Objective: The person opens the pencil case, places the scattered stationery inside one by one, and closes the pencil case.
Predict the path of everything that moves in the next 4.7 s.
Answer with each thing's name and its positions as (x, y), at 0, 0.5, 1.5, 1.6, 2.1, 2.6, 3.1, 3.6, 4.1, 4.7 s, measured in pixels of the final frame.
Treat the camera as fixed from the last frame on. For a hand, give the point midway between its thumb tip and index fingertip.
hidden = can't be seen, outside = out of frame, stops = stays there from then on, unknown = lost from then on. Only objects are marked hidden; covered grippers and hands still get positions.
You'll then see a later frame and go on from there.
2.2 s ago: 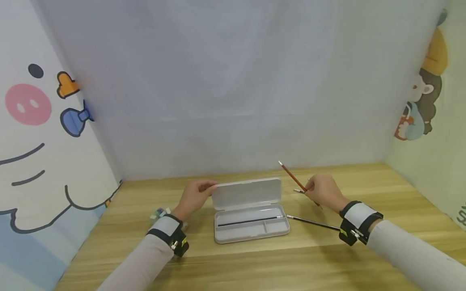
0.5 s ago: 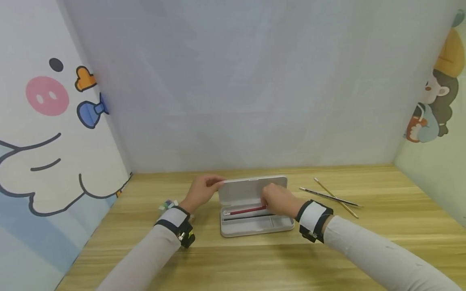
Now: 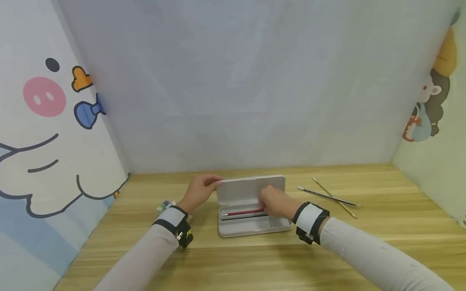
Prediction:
black pencil: (315, 216) (315, 216) (315, 216) (315, 216) (315, 216) (317, 214) (304, 204) (281, 203) (259, 202) (252, 207)
right hand: (260, 205) (261, 207) (284, 196) (288, 197) (308, 213) (314, 211) (302, 200) (280, 199) (262, 196) (253, 200)

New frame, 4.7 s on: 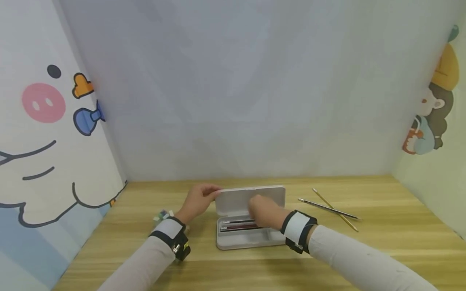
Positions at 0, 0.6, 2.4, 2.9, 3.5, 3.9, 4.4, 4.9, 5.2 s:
black and silver striped pencil: (328, 209) (328, 209) (328, 209) (328, 209) (321, 205) (319, 203) (303, 187) (273, 200) (262, 208)
right hand: (252, 212) (250, 215) (271, 219) (312, 204) (314, 206) (313, 201) (296, 186) (267, 198) (257, 206)

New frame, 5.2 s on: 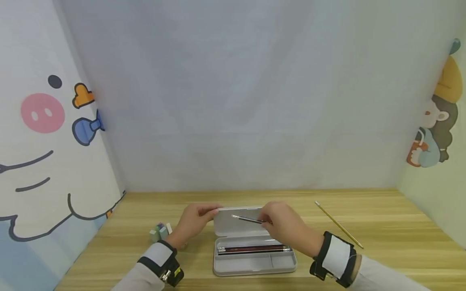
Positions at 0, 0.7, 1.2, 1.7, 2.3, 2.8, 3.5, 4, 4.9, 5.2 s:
black and silver striped pencil: (262, 222) (243, 238) (244, 242) (245, 242) (251, 241) stops
yellow pencil: (339, 225) (339, 225) (339, 225) (339, 225) (339, 225) (339, 225) (337, 223) (324, 217) (299, 206) (272, 222)
right hand: (257, 219) (243, 232) (243, 236) (247, 236) (269, 232) (310, 221) (328, 221) unknown

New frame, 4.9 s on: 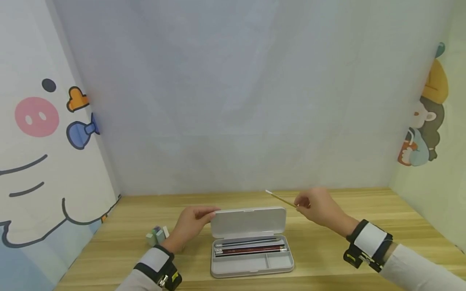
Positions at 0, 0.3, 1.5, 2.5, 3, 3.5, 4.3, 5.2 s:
yellow pencil: (296, 206) (269, 222) (245, 246) (254, 249) stops
orange and green eraser: hidden hidden hidden hidden hidden (167, 274) (185, 271) (249, 256)
left hand: (216, 208) (215, 208) (215, 208) (216, 205) (214, 206) (179, 216) (184, 263) (243, 250)
right hand: (290, 204) (266, 219) (249, 234) (272, 223) (272, 227) stops

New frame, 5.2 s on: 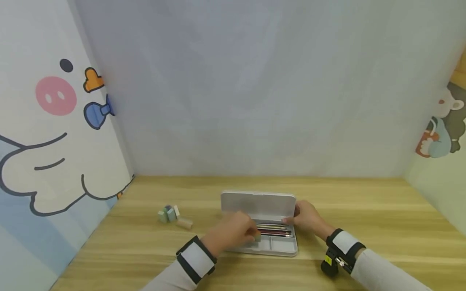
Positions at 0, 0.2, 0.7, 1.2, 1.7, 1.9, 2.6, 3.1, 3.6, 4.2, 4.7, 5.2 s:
orange and green eraser: (256, 238) (262, 240) (266, 244) (266, 244) (261, 241) stops
beige eraser: (184, 223) (184, 223) (184, 223) (184, 223) (184, 223) (184, 223) (189, 224) (212, 224) (235, 231) (245, 238) stops
left hand: (251, 233) (256, 234) (261, 236) (259, 236) (208, 217) (190, 216) (192, 218) (212, 217) (232, 227) (243, 232) stops

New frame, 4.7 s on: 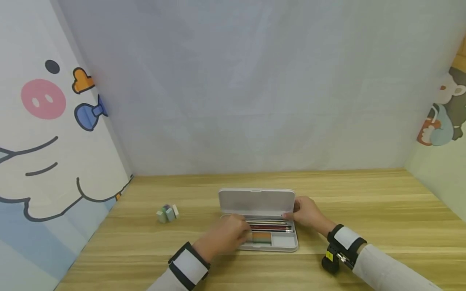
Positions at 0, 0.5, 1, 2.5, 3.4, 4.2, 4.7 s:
left hand: (243, 230) (240, 231) (242, 231) (198, 202) (166, 199) (163, 211) (166, 208)

